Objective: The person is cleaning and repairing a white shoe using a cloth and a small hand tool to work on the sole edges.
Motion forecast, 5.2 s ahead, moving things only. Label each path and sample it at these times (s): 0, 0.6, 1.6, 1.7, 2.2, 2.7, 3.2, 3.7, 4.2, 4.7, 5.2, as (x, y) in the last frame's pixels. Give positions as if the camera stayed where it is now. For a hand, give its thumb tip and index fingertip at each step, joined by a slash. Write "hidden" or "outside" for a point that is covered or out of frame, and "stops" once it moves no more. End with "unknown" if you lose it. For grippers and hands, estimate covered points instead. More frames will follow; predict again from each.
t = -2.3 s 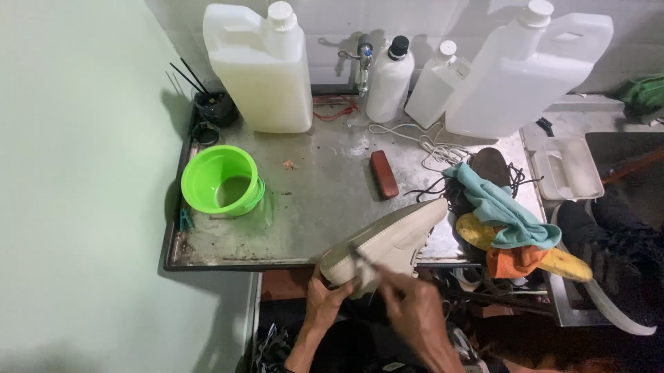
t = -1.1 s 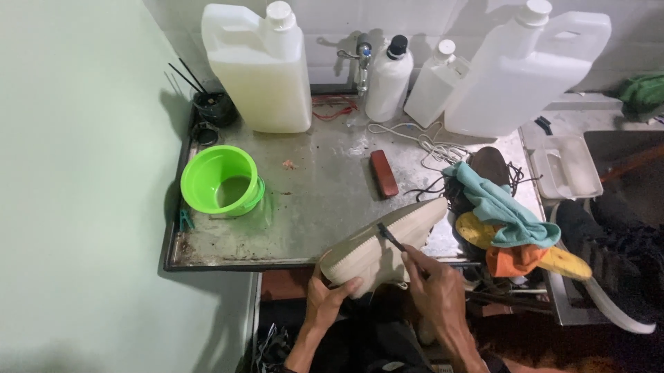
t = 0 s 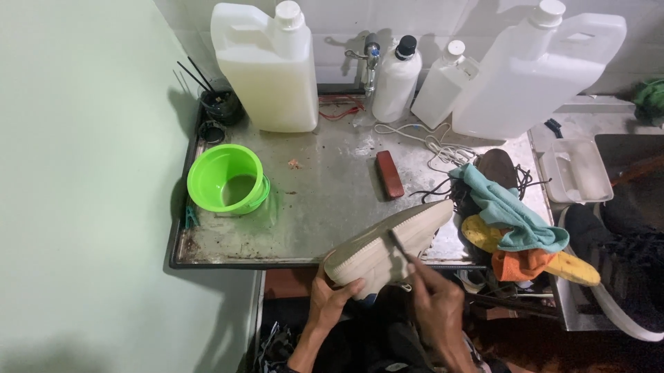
small black toothbrush: (405, 253) (375, 268) (382, 262) (374, 265) (380, 262) (389, 263) (390, 263) (541, 220) (441, 243) (348, 264) (403, 225)
teal cloth: (510, 212) (510, 212) (510, 212) (510, 212) (510, 212) (510, 212) (510, 212) (505, 207) (514, 221) (391, 248) (389, 216)
orange cloth: (520, 264) (520, 264) (520, 264) (520, 264) (520, 264) (520, 264) (520, 264) (520, 264) (511, 278) hidden hidden
left hand: (362, 281)/(341, 250) (359, 280)/(339, 250) (360, 280)/(336, 249) (357, 281)/(339, 251) (361, 280)/(340, 251) (360, 280)/(341, 250) (361, 279)/(342, 250) (359, 279)/(338, 250) (361, 279)/(342, 249) (348, 284)/(345, 259) (352, 287)/(337, 260)
right hand: (412, 273)/(411, 257) (383, 283)/(380, 268) (391, 280)/(387, 263) (386, 281)/(383, 264) (389, 280)/(388, 260) (399, 284)/(396, 269) (395, 278)/(389, 262) (512, 228)/(539, 229) (508, 248)/(508, 232) (356, 271)/(358, 251) (346, 287)/(346, 261)

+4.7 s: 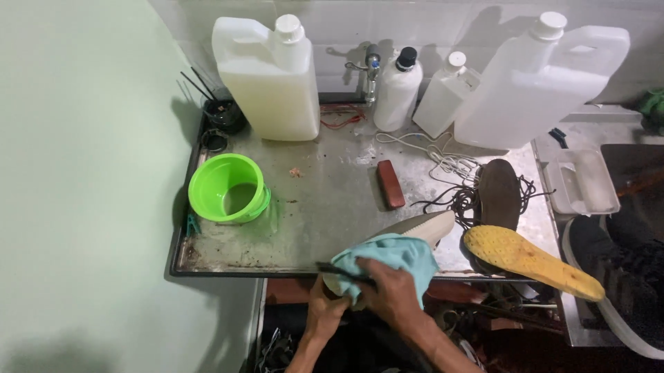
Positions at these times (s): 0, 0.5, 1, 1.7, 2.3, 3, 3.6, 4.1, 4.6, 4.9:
white sneaker: (392, 257) (389, 271) (382, 267) (381, 266) (391, 255) (390, 258) (392, 257) (382, 266) (394, 254) (384, 266)
small black toothbrush: (349, 275) (406, 237) (457, 203) (426, 215) (375, 254) (339, 288) (384, 251) (416, 224) (358, 259) (375, 258)
teal cloth: (392, 261) (388, 228) (410, 206) (388, 207) (331, 273) (326, 275) (375, 231) (379, 221) (335, 258) (436, 205)
right hand: (357, 282)/(359, 262) (347, 298)/(347, 272) (454, 223)/(462, 218) (429, 230)/(434, 218) (401, 271)/(389, 252) (367, 288)/(351, 276) (381, 290)/(369, 263) (423, 238)/(423, 223) (365, 288)/(364, 265) (485, 226)/(480, 217)

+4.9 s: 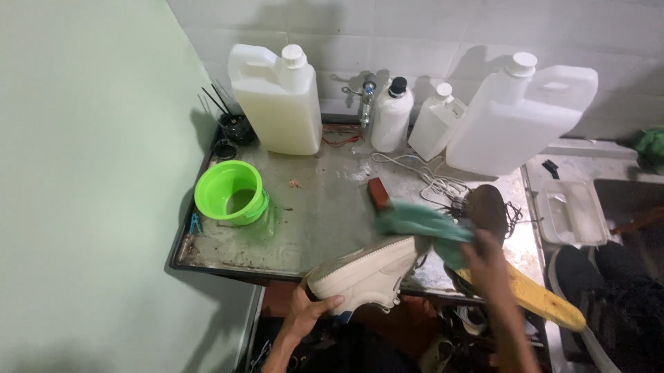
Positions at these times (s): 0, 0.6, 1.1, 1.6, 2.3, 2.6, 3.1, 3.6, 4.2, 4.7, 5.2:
white sneaker: (366, 276) (371, 271) (374, 285) (366, 280) (348, 292) (351, 288) (294, 300) (275, 297) (279, 294) (296, 293) (306, 289)
small black toothbrush: (358, 267) (393, 268) (427, 269) (419, 271) (401, 235) (411, 242) (317, 197) (274, 199) (232, 200) (349, 203) (393, 288)
teal cloth: (427, 226) (526, 252) (525, 262) stops
left hand: (340, 298)/(327, 270) (341, 295)/(329, 268) (360, 298)/(329, 262) (372, 300)/(330, 251) (367, 245)/(373, 228) (373, 233)/(349, 209) (324, 255)/(321, 230) (333, 251)/(331, 249) (331, 241)/(330, 240) (349, 243)/(341, 234) (363, 244)/(350, 235)
right hand: (465, 245)/(462, 236) (519, 267)/(523, 271) (422, 275)/(432, 300) (413, 283)/(422, 303) (384, 258)/(382, 243) (387, 256)/(402, 265) (322, 209)/(320, 207) (240, 190)/(244, 191) (238, 193)/(241, 192) (361, 222)/(355, 211) (401, 305)/(397, 286)

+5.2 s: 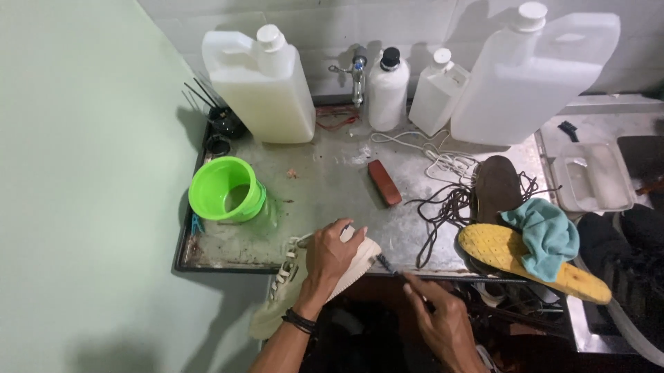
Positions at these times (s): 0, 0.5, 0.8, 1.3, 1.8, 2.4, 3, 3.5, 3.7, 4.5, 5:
small black toothbrush: (398, 275) (388, 278) (383, 281) (378, 290) (398, 269) (387, 281) (396, 276) (393, 278) (395, 278) (389, 276) (387, 282)
right hand: (408, 292)/(403, 272) (399, 299)/(394, 276) (398, 301)/(392, 278) (390, 306)/(384, 284) (408, 283)/(403, 265) (400, 295)/(392, 278) (408, 290)/(401, 273) (405, 293)/(397, 276) (406, 295)/(402, 276) (401, 288)/(397, 274) (397, 297)/(394, 279)

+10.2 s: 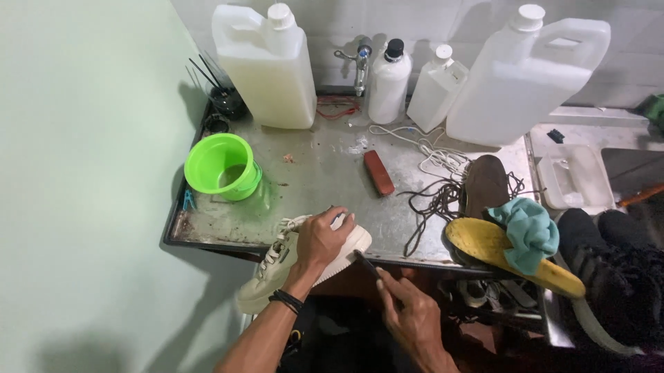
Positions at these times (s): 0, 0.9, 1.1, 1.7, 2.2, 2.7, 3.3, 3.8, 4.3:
small black toothbrush: (373, 271) (383, 258) (385, 255) (372, 266) (380, 259) (379, 253) (379, 255) (380, 250) (384, 248)
right hand: (382, 286)/(378, 269) (392, 274)/(390, 262) (393, 272)/(389, 257) (380, 285)/(377, 265) (390, 275)/(388, 262) (389, 268)/(386, 253) (388, 268)/(384, 254) (389, 263)/(385, 251) (395, 259)/(393, 250)

